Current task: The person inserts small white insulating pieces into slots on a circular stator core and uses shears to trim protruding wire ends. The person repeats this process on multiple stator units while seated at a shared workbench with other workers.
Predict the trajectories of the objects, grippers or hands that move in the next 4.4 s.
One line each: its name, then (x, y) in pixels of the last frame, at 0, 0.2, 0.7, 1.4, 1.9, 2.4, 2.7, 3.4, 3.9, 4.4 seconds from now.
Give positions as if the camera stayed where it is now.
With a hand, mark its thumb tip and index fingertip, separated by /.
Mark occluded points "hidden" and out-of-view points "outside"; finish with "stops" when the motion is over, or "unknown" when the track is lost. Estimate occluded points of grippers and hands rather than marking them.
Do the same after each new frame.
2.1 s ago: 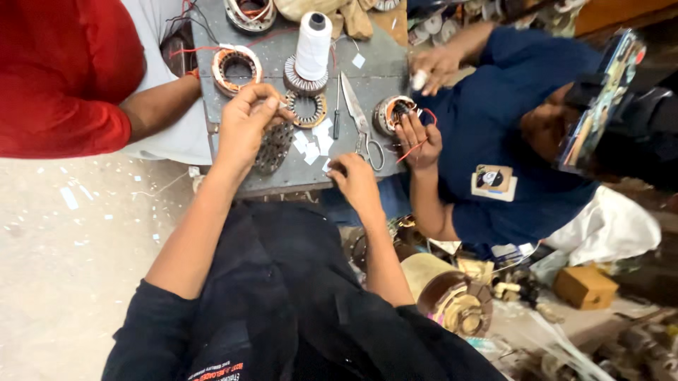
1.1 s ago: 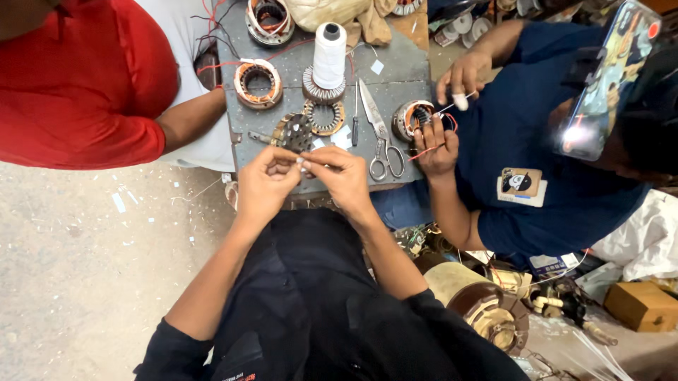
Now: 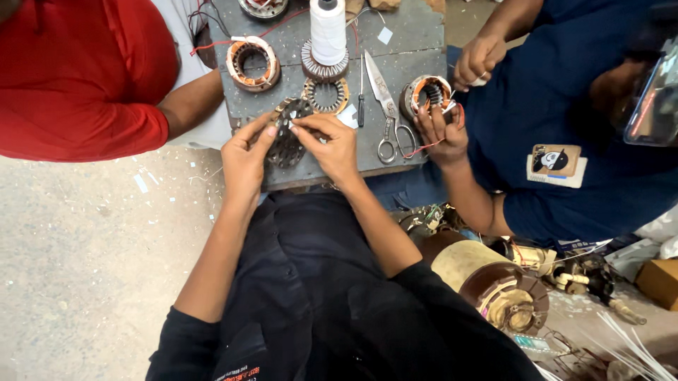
dark stator core with shaft: (286, 132) (284, 135) (279, 138) (276, 140) (272, 146) (270, 144) (270, 143) (277, 134) (280, 140) (292, 140)
small white insulating piece: (291, 125) (287, 126) (283, 127) (281, 136) (279, 142) hidden hidden hidden hidden hidden
left hand: (273, 128)/(272, 114) (272, 133)/(272, 120) (269, 136)/(268, 121) (270, 138)/(268, 123) (263, 147)/(262, 131) (263, 146)/(262, 131) (263, 146)/(262, 131) (281, 132)/(269, 118) (284, 140)/(271, 117) (295, 151)/(285, 124)
right hand: (296, 130)/(299, 120) (292, 130)/(293, 120) (286, 129)/(287, 121) (282, 135)/(282, 126) (274, 152)/(276, 97) (275, 145)/(286, 112) (275, 141)/(278, 106) (347, 138)/(347, 128) (338, 141)/(348, 131) (358, 137)/(361, 125)

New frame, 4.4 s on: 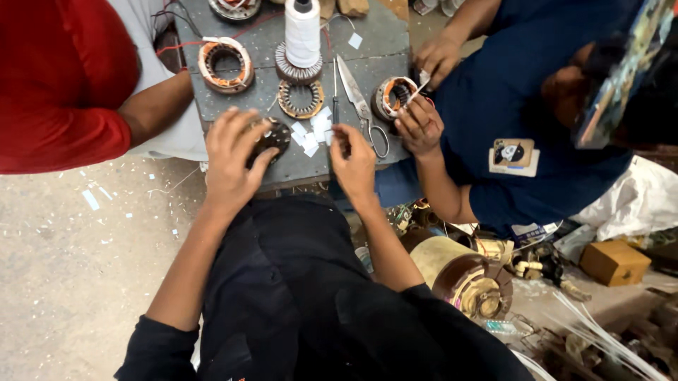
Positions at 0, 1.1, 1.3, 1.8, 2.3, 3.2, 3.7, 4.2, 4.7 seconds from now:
dark stator core with shaft: (270, 141) (252, 163) stops
large metal shears: (361, 109) (365, 132) (327, 162) (302, 155) (306, 149) (357, 128) (358, 117) stops
small white insulating piece: (329, 137) (263, 115) (268, 115) (272, 120) (275, 121) (287, 112) (336, 168) (326, 220) (304, 190)
left hand: (274, 151)/(264, 124) (259, 118)/(261, 106) (268, 118)/(262, 98) (272, 124)/(263, 98) (275, 125)/(266, 101) (286, 115)/(284, 102) (333, 171)/(339, 165) (319, 225)/(322, 218) (294, 199)/(298, 189)
right hand: (334, 139)/(338, 127) (348, 166)/(365, 139) (312, 192)/(328, 159) (292, 199)/(298, 148) (291, 193)/(302, 146) (341, 159)/(368, 136) (305, 243)/(315, 235) (277, 291)/(275, 245) (318, 174)/(291, 176)

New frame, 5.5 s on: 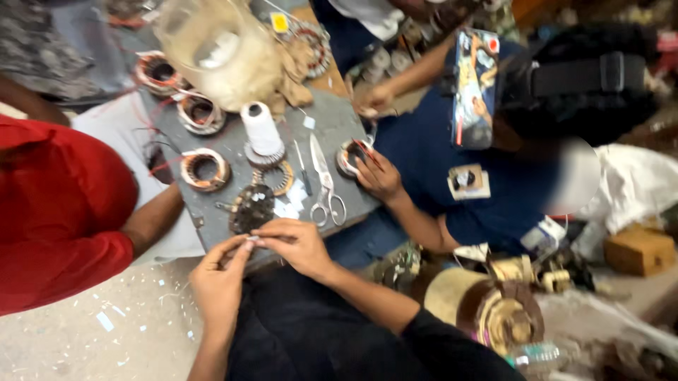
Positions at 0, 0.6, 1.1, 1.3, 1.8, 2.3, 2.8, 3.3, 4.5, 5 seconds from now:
dark stator core with shaft: (252, 208) (252, 208) (252, 208) (252, 208) (242, 219) (243, 219) (241, 221) (243, 215) stops
small white insulating piece: (253, 239) (261, 254) (257, 247) (261, 216) (247, 211) (243, 207) (244, 210) (241, 205) hidden hidden
left hand: (246, 246)/(243, 237) (256, 257)/(255, 254) (250, 247)/(251, 245) (226, 222)/(222, 218) (230, 223)/(226, 211) (230, 217)/(232, 205) (227, 216)/(229, 205) (229, 214)/(230, 203) (244, 209)/(227, 201) (241, 210)/(224, 202)
right hand: (262, 243)/(257, 232) (267, 253)/(263, 245) (265, 249)/(259, 238) (264, 223)/(263, 211) (251, 216)/(250, 207) (247, 211)/(248, 204) (243, 215)/(248, 203) (242, 214)/(243, 206) (291, 189)/(289, 182) (294, 204)/(289, 197)

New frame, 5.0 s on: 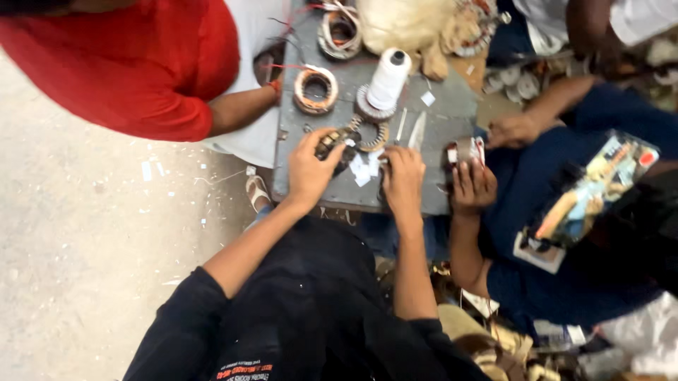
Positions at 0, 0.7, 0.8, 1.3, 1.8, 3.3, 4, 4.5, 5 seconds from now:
large metal shears: (416, 135) (416, 135) (416, 135) (421, 158) (393, 204) (393, 187) (406, 163) stops
small white insulating piece: hidden (384, 168) (375, 171) (364, 173) (368, 166) (355, 175) (350, 190) (343, 199) (340, 185)
left hand: (341, 146)/(330, 130) (370, 177)/(372, 152) (374, 180)/(377, 157) (362, 175)/(365, 166) (369, 169)/(371, 157) (349, 182)/(353, 171) (344, 189)/(348, 187) (341, 198)/(340, 192) (330, 183)/(332, 179)
right hand: (384, 166)/(384, 157) (392, 174)/(394, 166) (384, 182)/(384, 174) (401, 186)/(420, 169) (368, 236)/(384, 212) (380, 208)/(406, 187) (349, 199)/(355, 186) (348, 199)/(348, 190) (346, 190)/(349, 179)

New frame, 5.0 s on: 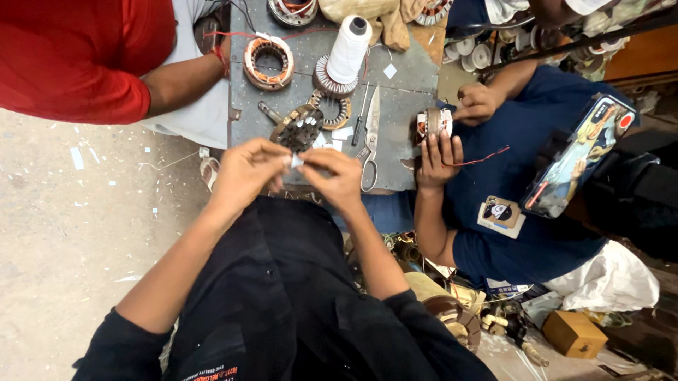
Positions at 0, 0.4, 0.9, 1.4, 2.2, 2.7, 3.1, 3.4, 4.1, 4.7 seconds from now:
large metal shears: (371, 141) (371, 141) (371, 141) (371, 141) (371, 141) (371, 141) (371, 141) (371, 141) (399, 136) (378, 140)
small white insulating piece: (296, 161) (292, 135) (289, 129) (290, 133) hidden hidden hidden hidden hidden hidden
small white insulating piece: hidden hidden hidden hidden hidden hidden (335, 134) (344, 134) (327, 158) (330, 151)
left hand: (284, 159)/(286, 154) (275, 131)/(278, 122) (275, 130)/(279, 122) (276, 131)/(280, 122) (287, 132)/(278, 116) (292, 133)/(280, 113) (294, 131)/(284, 113) (296, 125)/(286, 107) (328, 162)/(330, 154) (326, 152)/(330, 141)
right hand: (302, 166)/(304, 154) (296, 139)/(300, 131) (291, 136)/(295, 130) (296, 136)/(297, 131) (353, 138)/(352, 129) (342, 139)/(345, 132) (342, 141)/(346, 132) (348, 144)/(354, 138) (361, 171)/(378, 152) (354, 168)/(370, 152)

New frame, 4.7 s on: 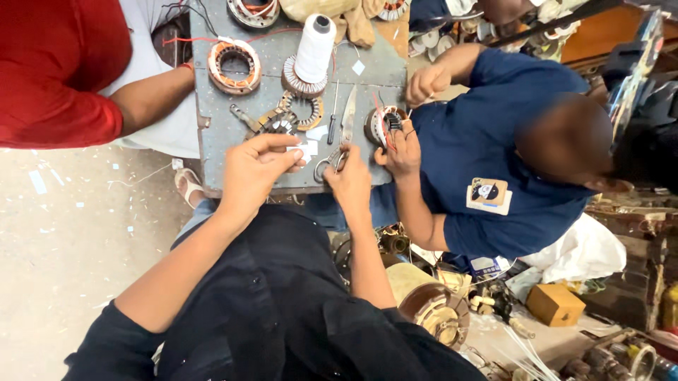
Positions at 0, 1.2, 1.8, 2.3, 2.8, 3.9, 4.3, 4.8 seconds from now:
large metal shears: (345, 135) (290, 188) (303, 175) (351, 135) stops
small white insulating piece: (300, 151) (286, 146) (293, 145) (289, 174) hidden (282, 177) (285, 141) (274, 128)
left hand: (296, 153)/(298, 141) (293, 151)/(290, 123) (296, 151)/(295, 125) (285, 172)/(290, 166) (315, 206)/(319, 199) (279, 174)/(274, 172) (259, 140)/(258, 131) (262, 133)/(263, 122)
right hand: (330, 166)/(344, 148) (292, 230)/(303, 169) (290, 213)/(309, 166) (331, 164)/(362, 141) (320, 176)/(310, 183) (289, 178)/(286, 167) (286, 146)/(291, 134) (278, 134)/(282, 126)

